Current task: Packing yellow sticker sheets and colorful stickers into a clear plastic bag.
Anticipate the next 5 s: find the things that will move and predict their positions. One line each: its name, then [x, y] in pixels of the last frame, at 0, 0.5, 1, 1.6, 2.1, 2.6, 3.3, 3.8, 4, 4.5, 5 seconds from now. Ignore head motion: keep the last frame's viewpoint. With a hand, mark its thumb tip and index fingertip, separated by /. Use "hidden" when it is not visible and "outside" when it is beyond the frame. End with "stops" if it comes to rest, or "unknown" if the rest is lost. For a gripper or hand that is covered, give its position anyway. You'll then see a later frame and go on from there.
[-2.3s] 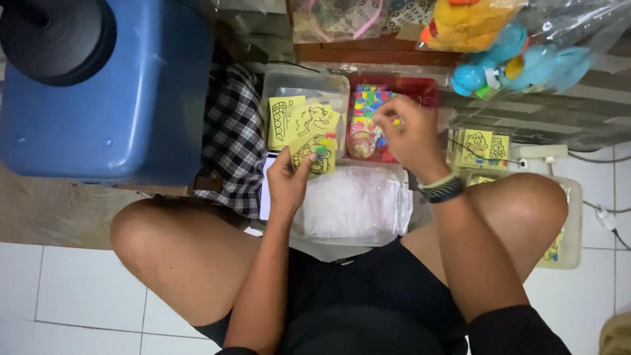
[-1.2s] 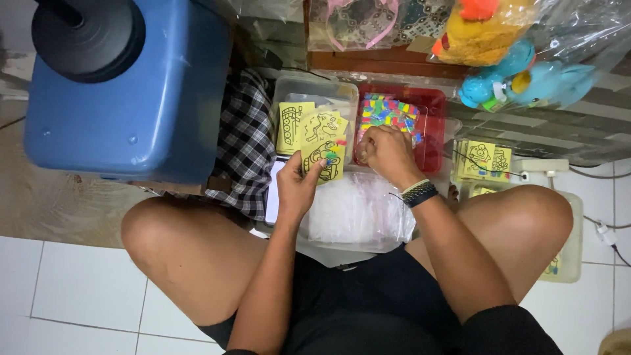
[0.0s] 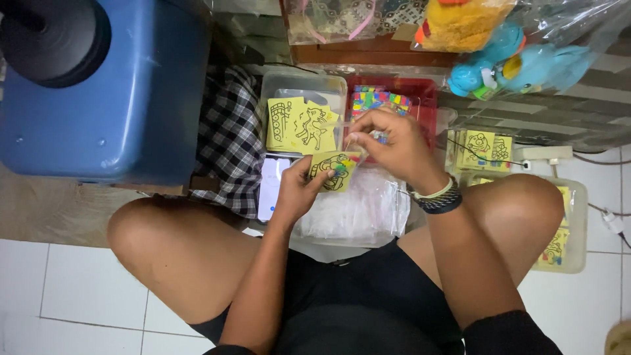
bagged yellow sticker sheet with cartoon drawing: [332, 171] [329, 175] [310, 160] [309, 163] [323, 172] [332, 169] [325, 176] [313, 172] [314, 171] [324, 170] [316, 160]
left hand: [334, 175]/[328, 170] [335, 175]/[328, 171] [313, 162]/[307, 156] [312, 163]/[306, 163] [330, 172]/[320, 168] [324, 164]/[325, 156] [320, 164]/[321, 150] [310, 161]/[306, 143] [308, 161]/[306, 150] [316, 165]/[311, 160] [306, 154]/[300, 148]
right hand: [353, 139]/[352, 136] [334, 150]/[333, 149] [347, 148]/[356, 108] [369, 193]/[372, 155] [353, 151]/[376, 112] [348, 146]/[346, 147] [348, 142]/[345, 150] [337, 158]/[332, 143] [336, 158]/[337, 152] [346, 143]/[348, 143] [332, 155]/[336, 144]

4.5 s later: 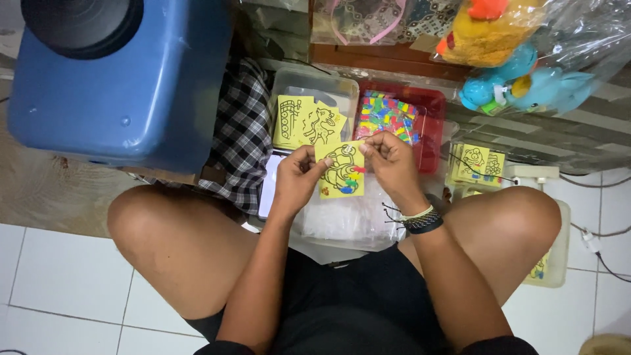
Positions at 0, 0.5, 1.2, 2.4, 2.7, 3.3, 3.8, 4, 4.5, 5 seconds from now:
bagged yellow sticker sheet with cartoon drawing: [340, 170] [334, 159] [437, 167] [499, 259] [513, 252] hidden hidden hidden hidden hidden
clear plastic bag: hidden hidden hidden hidden [329, 190] [343, 188] [335, 156] [335, 156] [334, 160] [346, 161]
left hand: [330, 164]/[326, 158] [322, 152]/[316, 146] [327, 155]/[330, 145] [329, 203]/[332, 187] [327, 196]/[328, 189] [342, 186]/[342, 177] [322, 153]/[318, 130] [323, 155]/[324, 146] [328, 162]/[325, 148] [355, 191]/[338, 138]
right hand: [362, 145]/[364, 144] [349, 155]/[353, 144] [410, 149]/[408, 140] [477, 267]/[486, 255] [475, 252]/[478, 246] [482, 130]/[486, 102] [348, 139]/[349, 136] [346, 134]/[347, 129] [343, 149]/[343, 143] [361, 143]/[361, 145]

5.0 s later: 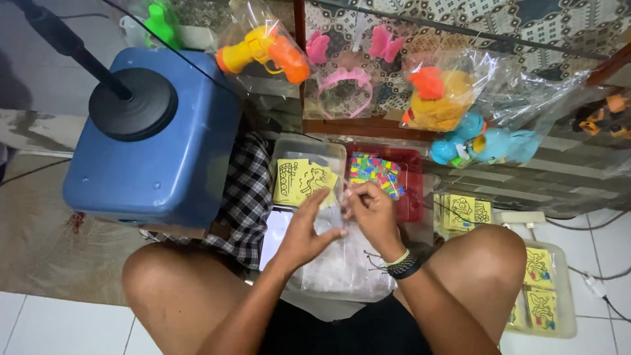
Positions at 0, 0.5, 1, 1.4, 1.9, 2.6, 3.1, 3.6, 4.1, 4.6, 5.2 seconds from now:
yellow sticker sheet with deer drawing: [315, 181] [315, 181] [315, 181] [315, 181] [313, 186] [354, 159] [357, 157] [348, 168] [337, 181] [325, 196] [319, 208]
clear plastic bag: [337, 210] [332, 211] [322, 204] [278, 157] [279, 156] [297, 180] [334, 212] [334, 213] [326, 215] [324, 205] [319, 205]
left hand: [346, 235]/[329, 191] [318, 210]/[322, 195] [317, 213]/[319, 198] [277, 176]/[277, 166] [279, 170]/[282, 160] [288, 181]/[290, 171] [322, 207]/[326, 198] [322, 208]/[325, 199] [322, 207]/[322, 203] [322, 206]/[319, 200] [320, 207]/[318, 200]
right hand: [348, 194]/[348, 196] [339, 197]/[360, 155] [326, 203]/[327, 195] [323, 195]/[319, 183] [317, 197]/[325, 170] [370, 155]/[371, 153] [378, 150]/[382, 149] [367, 159]/[365, 153] [355, 167]/[350, 154] [339, 181]/[337, 175] [334, 198]/[328, 185]

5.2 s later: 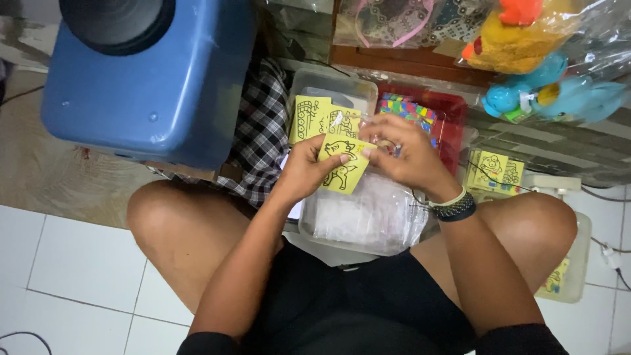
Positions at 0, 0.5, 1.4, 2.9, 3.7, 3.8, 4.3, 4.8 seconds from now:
yellow sticker sheet with deer drawing: [344, 164] [350, 168] [330, 149] [348, 167] [352, 176] [354, 176] [337, 161] [333, 160]
clear plastic bag: [345, 160] [352, 161] [331, 143] [350, 161] [355, 169] [355, 170] [339, 153] [334, 152]
thin wooden stick: hidden hidden [380, 146] [386, 122] [359, 149] hidden hidden hidden
left hand: [345, 162]/[343, 153] [344, 165]/[346, 147] [322, 147]/[320, 130] [341, 167]/[344, 150] [348, 174]/[351, 159] [348, 173]/[352, 159] [331, 157]/[331, 140] [327, 157]/[329, 140]
right hand: [365, 154]/[359, 137] [374, 130]/[371, 123] [381, 168]/[376, 163] [401, 117]/[401, 112] [361, 147]/[365, 141] [358, 150]/[361, 147] [406, 145]/[420, 129] [410, 148]/[419, 147]

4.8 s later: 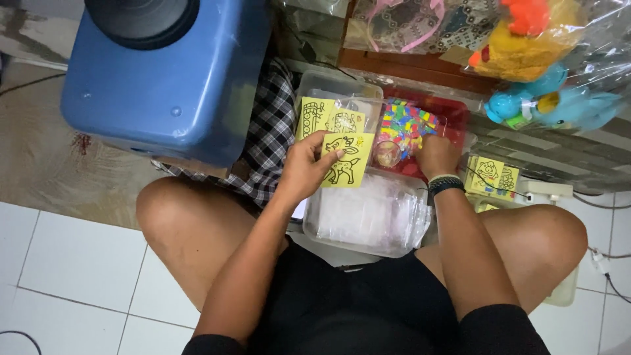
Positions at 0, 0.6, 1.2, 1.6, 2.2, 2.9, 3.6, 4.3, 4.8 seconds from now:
yellow sticker sheet with deer drawing: [344, 160] [358, 169] [363, 171] [361, 170] [361, 172] [357, 161] [363, 156] [352, 161] [356, 160]
clear plastic bag: [345, 152] [360, 162] [366, 166] [364, 165] [363, 167] [358, 159] [364, 152] [353, 156] [356, 158]
bunch of small colorful stickers: hidden [424, 117] [385, 144] [392, 137] [376, 156] [360, 167] [365, 164] [358, 171] [362, 170]
left hand: [338, 156]/[340, 140] [351, 166]/[353, 153] [354, 170]/[358, 155] [354, 168]/[358, 153] [355, 168]/[359, 154] [356, 164]/[358, 140] [348, 145]/[333, 104] [347, 148]/[351, 132] [340, 150]/[344, 141]
right hand: [416, 150]/[424, 149] [427, 119]/[427, 109] [389, 142]/[382, 137] [396, 132]/[387, 127] [380, 143]/[379, 138] [384, 136]/[381, 138] [393, 125]/[391, 136] [378, 156]/[382, 120] [380, 146]/[376, 132]

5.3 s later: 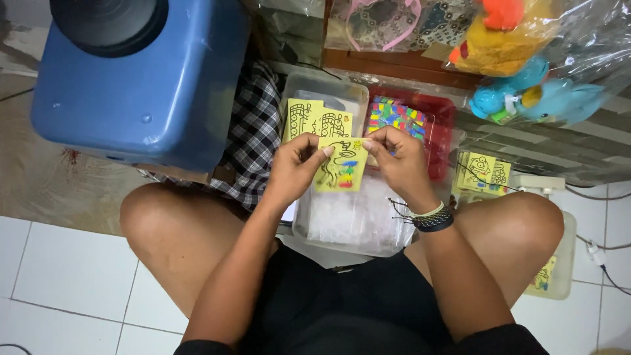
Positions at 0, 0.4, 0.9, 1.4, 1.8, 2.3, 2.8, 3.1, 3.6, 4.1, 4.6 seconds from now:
yellow sticker sheet with deer drawing: [341, 165] [339, 158] [337, 148] [342, 146] [356, 140] [462, 117] [579, 226] [508, 273] [481, 266] hidden hidden
clear plastic bag: [341, 165] [339, 158] [337, 148] [342, 146] [356, 140] [464, 116] [579, 226] [508, 273] [481, 266] hidden hidden
bunch of small colorful stickers: [347, 175] [347, 170] [345, 159] [353, 156] [367, 150] [470, 137] [575, 240] [508, 283] hidden hidden hidden
clear plastic bag: hidden hidden hidden hidden hidden hidden hidden hidden hidden [345, 204] [335, 172]
left hand: [329, 153]/[328, 151] [327, 151]/[322, 146] [322, 149]/[318, 142] [327, 149]/[321, 146] [330, 150]/[331, 140] [339, 191]/[348, 177] [325, 202]/[337, 182] [314, 200]/[325, 178] [315, 197]/[324, 182] [336, 207]/[342, 203] [321, 178]/[328, 172]
right hand: [362, 145]/[362, 145] [358, 150]/[358, 134] [359, 144]/[360, 137] [367, 138]/[369, 134] [377, 131]/[380, 125] [482, 121]/[484, 114] [593, 242]/[605, 241] [532, 278]/[532, 274] [471, 277]/[484, 267] [559, 225]/[565, 219] [333, 183]/[331, 156]

